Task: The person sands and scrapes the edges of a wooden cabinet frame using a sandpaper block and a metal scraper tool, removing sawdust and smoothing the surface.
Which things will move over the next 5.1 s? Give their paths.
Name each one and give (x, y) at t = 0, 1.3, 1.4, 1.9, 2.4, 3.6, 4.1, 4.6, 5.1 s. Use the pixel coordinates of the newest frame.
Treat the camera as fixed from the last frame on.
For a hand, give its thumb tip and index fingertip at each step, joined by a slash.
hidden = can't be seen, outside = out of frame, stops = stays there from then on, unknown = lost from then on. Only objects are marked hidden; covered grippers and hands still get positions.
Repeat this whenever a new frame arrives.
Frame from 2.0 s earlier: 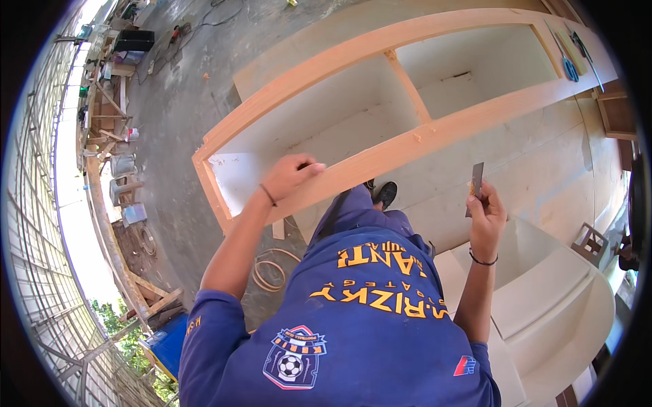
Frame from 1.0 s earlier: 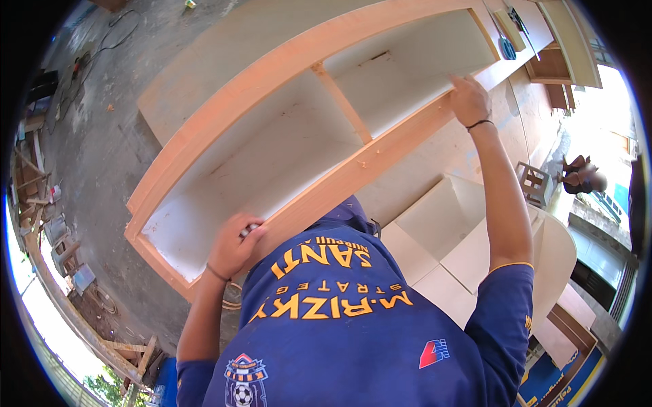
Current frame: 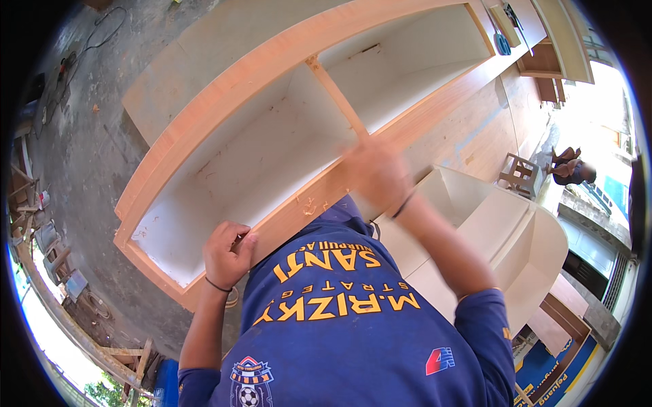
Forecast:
flat metal scraper blade: hidden hidden (429, 89) (392, 108) (393, 110) (263, 214) (286, 188) (277, 205) (268, 206)
left hand: (252, 234)/(247, 234) (255, 235)/(249, 230) (256, 235)/(250, 230) (249, 230)/(249, 230) (249, 228)/(250, 231) (232, 217)/(237, 197) (232, 217)/(236, 195) (236, 211)/(237, 195) (255, 216)/(250, 201)
right hand: (354, 167)/(342, 149) (356, 164)/(347, 150) (426, 102)/(427, 94) (390, 129)/(386, 113) (391, 127)/(383, 106) (298, 216)/(280, 198) (308, 208)/(298, 189) (309, 214)/(291, 195) (303, 209)/(287, 186)

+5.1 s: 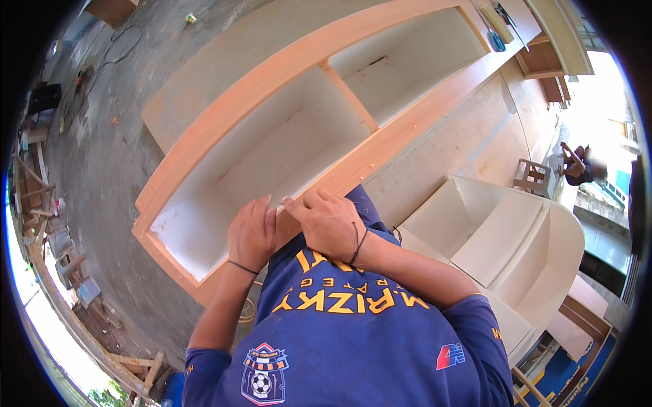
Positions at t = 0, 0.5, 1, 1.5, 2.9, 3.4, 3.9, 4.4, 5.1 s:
flat metal scraper blade: (284, 200) (436, 122) (489, 70) (475, 50) (419, 102) (425, 102) (420, 102) (415, 101) (448, 75)
left hand: (272, 212)/(268, 199) (354, 159)/(349, 146) (417, 98)/(414, 98) (397, 118)/(393, 118) (389, 127)/(386, 124) (384, 125)/(383, 122) (374, 125)/(374, 125) (382, 127)/(381, 125) (388, 126)/(387, 121)
right hand: (319, 203)/(302, 182) (437, 135)/(436, 119) (494, 79)/(489, 68) (484, 56)/(478, 53) (442, 106)/(433, 91) (441, 104)/(434, 93) (409, 115)/(405, 111) (436, 107)/(426, 97) (454, 77)/(442, 66)

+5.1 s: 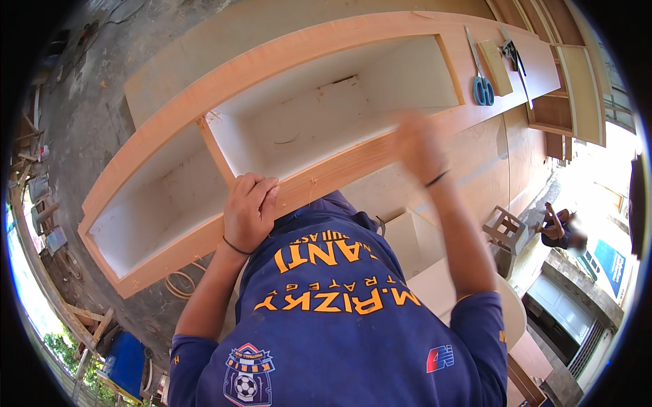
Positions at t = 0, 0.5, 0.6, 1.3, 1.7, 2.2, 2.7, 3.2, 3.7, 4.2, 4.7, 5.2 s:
flat metal scraper blade: (386, 130) (425, 113) (445, 112) (357, 147) (392, 135) (377, 138) (362, 145) (375, 139) (355, 149) (359, 146) (374, 140) (309, 170)
left hand: (273, 189)/(274, 183) (270, 194)/(270, 188) (266, 195)/(266, 191) (239, 208)/(237, 207) (241, 207)/(239, 206) (242, 207)/(239, 206) (239, 205)/(237, 198) (226, 215)/(221, 215) (233, 214)/(225, 216) (226, 226)/(203, 227) (230, 233)/(201, 226) (228, 231)/(200, 226)
right hand: (399, 133)/(388, 115) (418, 132)/(416, 116) (432, 128)/(431, 113) (371, 157)/(367, 141) (388, 151)/(386, 134) (378, 152)/(373, 133) (361, 163)/(352, 142) (372, 156)/(362, 136) (353, 167)/(345, 145) (357, 166)/(350, 143) (372, 160)/(365, 135) (345, 175)/(331, 154)

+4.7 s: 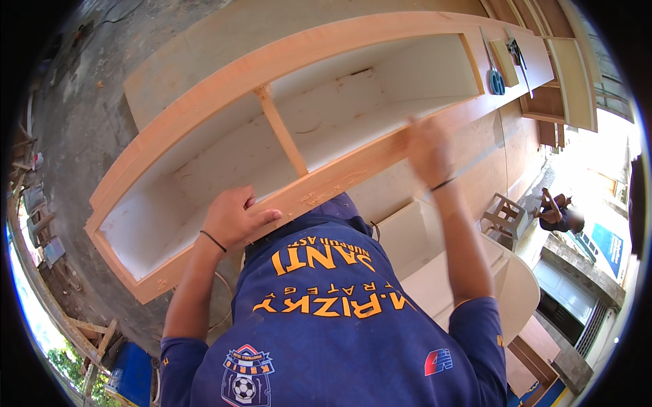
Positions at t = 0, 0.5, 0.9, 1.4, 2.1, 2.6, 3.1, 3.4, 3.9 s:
flat metal scraper blade: (413, 121) (357, 148) (309, 166) (278, 192) (449, 104) (414, 111) (411, 114) (241, 209) (455, 89)
left hand: (278, 216)/(241, 213) (276, 214)/(240, 213) (270, 201)/(246, 212) (240, 178)/(241, 192) (236, 175)/(237, 181) (220, 171)/(226, 166) (194, 176)/(203, 165) (188, 185)/(195, 171) (315, 206)/(304, 164)
right hand: (411, 139)/(404, 117) (392, 152)/(378, 133) (342, 178)/(328, 155) (318, 194)/(304, 174) (436, 121)/(435, 103) (402, 134)/(400, 117) (401, 135)/(397, 118) (270, 223)/(268, 217) (450, 105)/(449, 96)

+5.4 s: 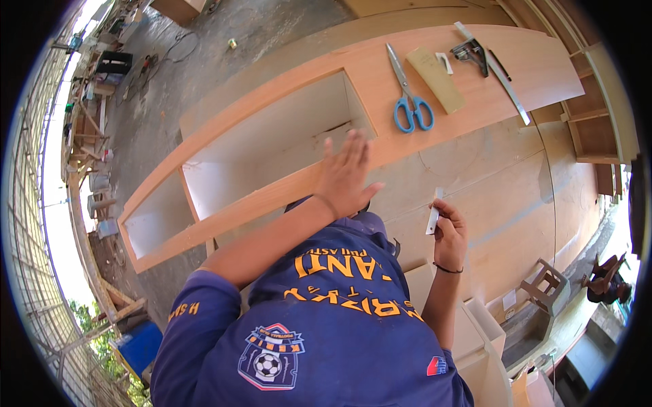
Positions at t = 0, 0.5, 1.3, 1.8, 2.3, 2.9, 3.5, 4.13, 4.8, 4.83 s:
flat metal scraper blade: (434, 213) (444, 214) (296, 178) (314, 175) (315, 179) (390, 138) (329, 166) (389, 141) (382, 145) (390, 137)
left hand: (376, 185)/(367, 143) (362, 187)/(353, 148) (283, 189)/(281, 190) (285, 192)/(283, 193) stops
right hand: (438, 217)/(434, 200) (447, 213)/(445, 208) (309, 191)/(314, 188) (336, 185)/(336, 178) (334, 185)/(339, 184) (384, 151)/(392, 159) (341, 170)/(349, 173) (392, 149)/(399, 155) (383, 151)/(391, 156) (397, 146)/(404, 151)

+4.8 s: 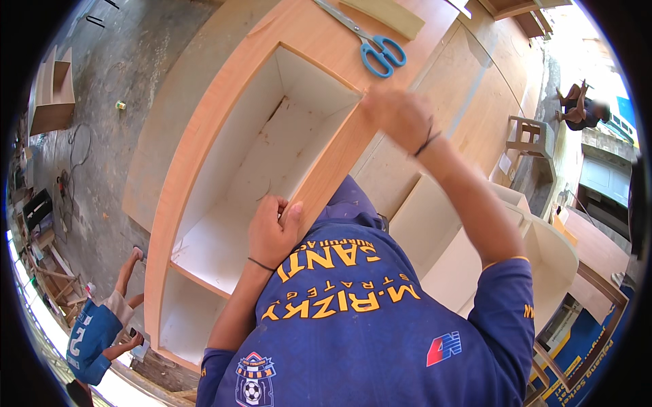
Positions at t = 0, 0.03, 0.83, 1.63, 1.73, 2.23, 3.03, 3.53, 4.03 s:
flat metal scraper blade: (361, 100) (362, 88) (365, 91) (351, 114) (347, 120) (344, 127) (332, 147) (363, 112) (315, 175)
left hand: (299, 206)/(286, 208) (299, 206)/(286, 207) (299, 204)/(287, 206) (299, 206)/(287, 206) (299, 205)/(288, 206) (287, 201)/(286, 205) (241, 195)/(256, 186) (245, 191)/(258, 183) (251, 191)/(262, 182)
right hand: (367, 105)/(375, 105) (376, 93)/(384, 94) (371, 98)/(380, 99) (359, 121)/(369, 122) (358, 121)/(368, 121) (353, 131)/(356, 131) (344, 157)/(346, 152) (378, 129)/(378, 124) (346, 167)/(341, 165)

